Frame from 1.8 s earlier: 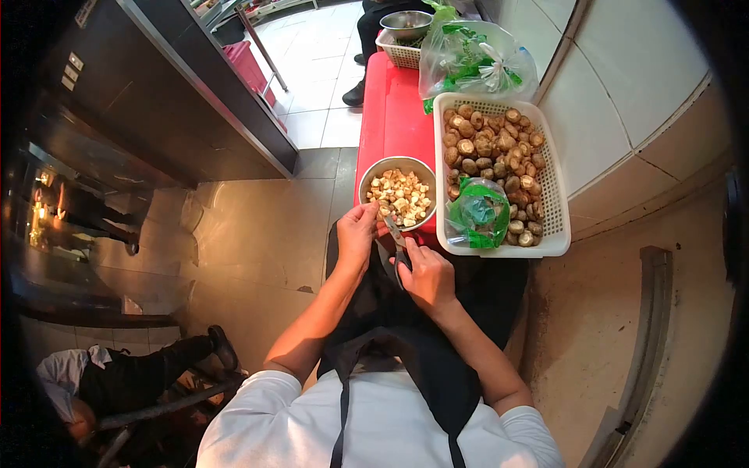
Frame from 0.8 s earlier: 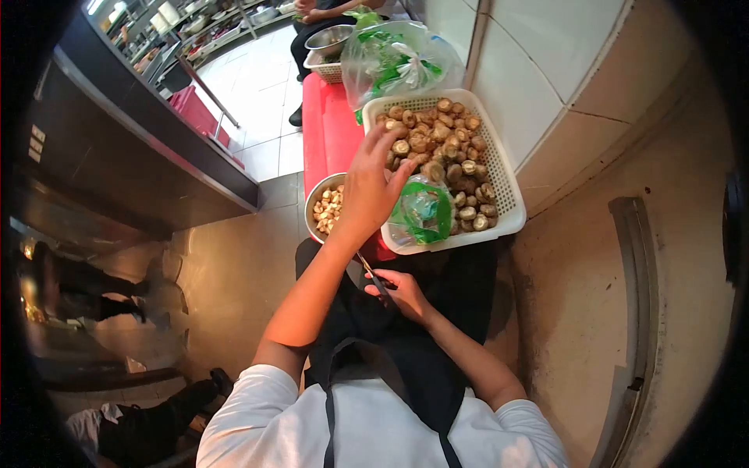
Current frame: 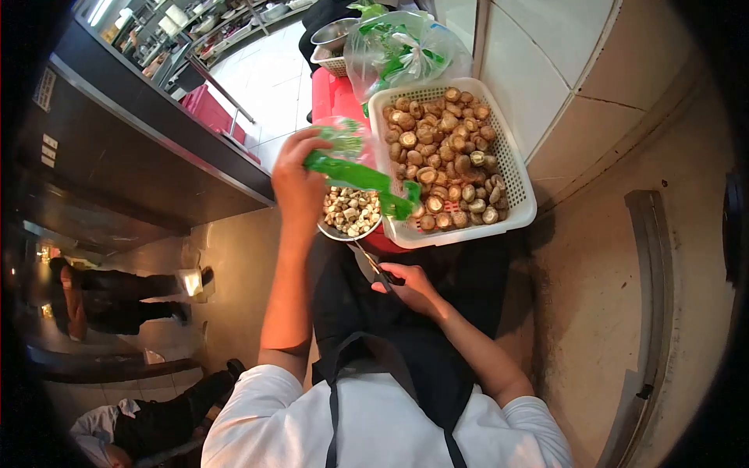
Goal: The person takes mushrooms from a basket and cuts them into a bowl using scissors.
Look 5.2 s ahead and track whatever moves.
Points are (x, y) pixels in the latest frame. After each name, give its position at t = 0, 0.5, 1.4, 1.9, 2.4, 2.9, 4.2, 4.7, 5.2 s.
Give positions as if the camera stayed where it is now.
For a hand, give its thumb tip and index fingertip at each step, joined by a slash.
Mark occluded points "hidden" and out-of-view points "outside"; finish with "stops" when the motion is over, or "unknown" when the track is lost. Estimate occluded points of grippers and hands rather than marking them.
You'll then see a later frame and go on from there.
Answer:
black-handled scissors: (377, 270) (375, 279) outside outside outside (444, 30) (441, 7) (432, 13) (424, 20)
empty green and clear packet: (351, 161) (360, 60) (380, 49) (375, 63) (392, 38) hidden hidden hidden hidden
large clear plastic bag: (405, 54) (405, 54) (390, 40) (392, 28) (417, 43) (424, 56) (419, 53) (437, 65) (445, 62)
green and clear packet of mushrooms: hidden hidden hidden hidden hidden hidden hidden (402, 77) (375, 27)
left hand: (312, 166)/(327, 144) (332, 76)/(328, 53) (395, 61)/(395, 68) (380, 85)/(379, 84) (413, 70)/(394, 58) (426, 53)/(435, 49) (398, 64)/(389, 62) (397, 75)/(381, 76) (359, 16)/(350, 14)
right hand: (374, 288)/(377, 271) (373, 294)/(377, 273) (396, 0)/outside outside (427, 2)/outside (445, 38)/(447, 23) (445, 21)/outside (436, 74)/(439, 75) (434, 69)/(433, 71)

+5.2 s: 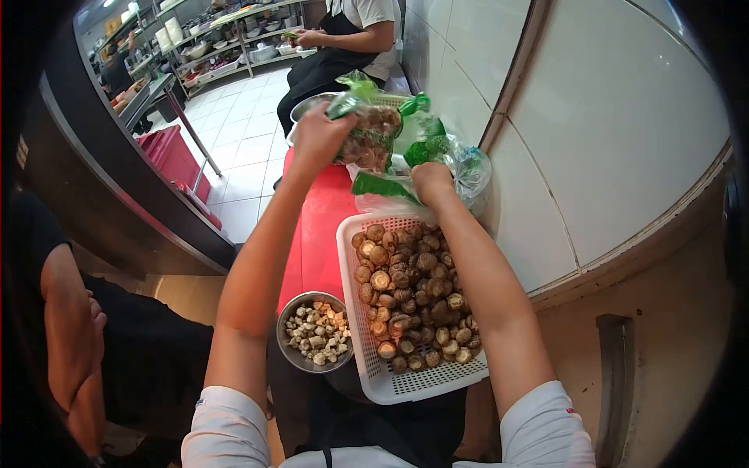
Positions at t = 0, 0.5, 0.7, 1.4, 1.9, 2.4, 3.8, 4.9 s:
black-handled scissors: (429, 138) (418, 140) (433, 130) (426, 390) (407, 388) (406, 365) (422, 380) (500, 343)
green and clear packet of mushrooms: (367, 133) (326, 146) (349, 211) (395, 329) (402, 330) (391, 324) (399, 353) (417, 364)
left hand: (352, 116)/(340, 109) (295, 132)/(296, 128) (308, 193)/(316, 189) (397, 312)/(384, 311) (388, 325)/(373, 332) (390, 332)/(376, 340) (393, 356)/(401, 349) (396, 365)/(402, 357)
right hand: (422, 183)/(420, 184) (428, 149)/(428, 141) (435, 149)/(442, 134) (455, 393)/(408, 390) (432, 386)/(383, 387) (433, 360)/(389, 365) (436, 370)/(416, 373) (504, 345)/(487, 331)

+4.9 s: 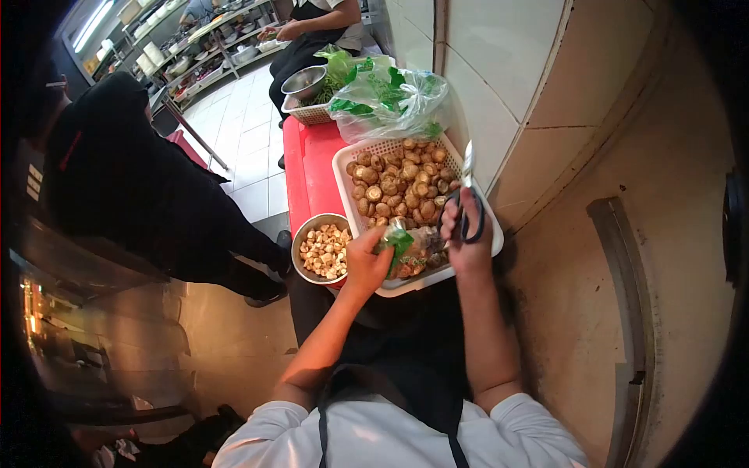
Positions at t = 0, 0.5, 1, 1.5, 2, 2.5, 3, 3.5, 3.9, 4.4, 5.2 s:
black-handled scissors: (467, 193) (396, 216) (392, 256) (435, 247) (423, 249) (437, 246) (439, 255) (397, 295) (341, 303) (325, 289) (324, 284)
green and clear packet of mushrooms: (412, 249) (393, 248) (389, 239) (391, 233) (389, 247) (386, 229) (385, 231) (385, 258) (380, 261) stops
brown shiitake mushroom: hidden hidden hidden hidden hidden hidden hidden (341, 236) (309, 257) stops
left hand: (389, 239)/(391, 230) (382, 208)/(385, 213) (358, 181)/(361, 184) (360, 155)/(364, 163) (369, 199)/(353, 185) (412, 264)/(401, 244) (422, 264)/(414, 249) (337, 241)/(340, 223) (291, 250)/(310, 246) (289, 257)/(305, 248) (293, 253)/(305, 242)
right hand: (467, 190)/(454, 188) (401, 237)/(403, 210) (387, 267)/(395, 243) (420, 250)/(434, 227) (418, 271)/(428, 248) (421, 263)/(435, 237) (420, 271)/(434, 245) (384, 315)/(391, 284) (339, 328)/(348, 303) (326, 308)/(334, 284) (331, 301)/(331, 277)

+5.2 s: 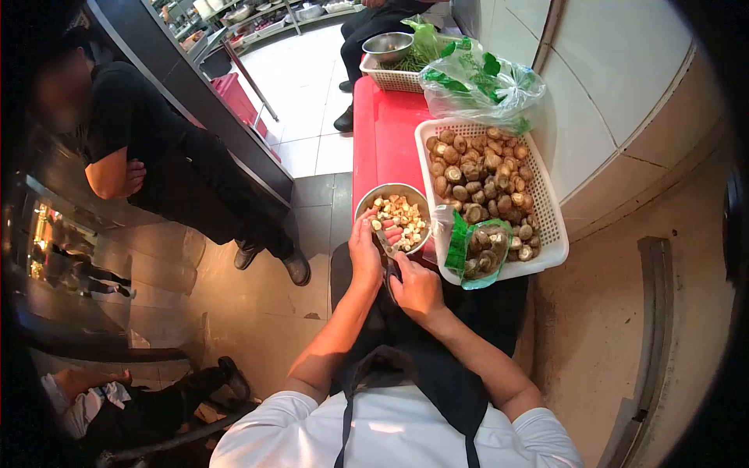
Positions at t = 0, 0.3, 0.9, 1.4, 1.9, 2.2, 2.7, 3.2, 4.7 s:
black-handled scissors: (390, 257) (389, 256) (390, 256) (391, 261) (402, 269) (408, 274) (392, 273) (401, 268) (381, 258)
left hand: (363, 218)/(376, 209) (365, 219)/(377, 212) (364, 217)/(379, 222) (375, 216)/(382, 228) (364, 214)/(377, 213) (393, 200)/(389, 189) (487, 264)/(488, 259) (495, 258)/(495, 249) (355, 228)/(359, 218)
right hand: (392, 277)/(398, 252) (391, 278)/(400, 255) (389, 279)/(403, 258) (388, 275)/(398, 261) (391, 271)/(390, 275) (397, 281)/(398, 276) (401, 301)/(401, 283) (405, 298)/(404, 282) (379, 281)/(394, 263)

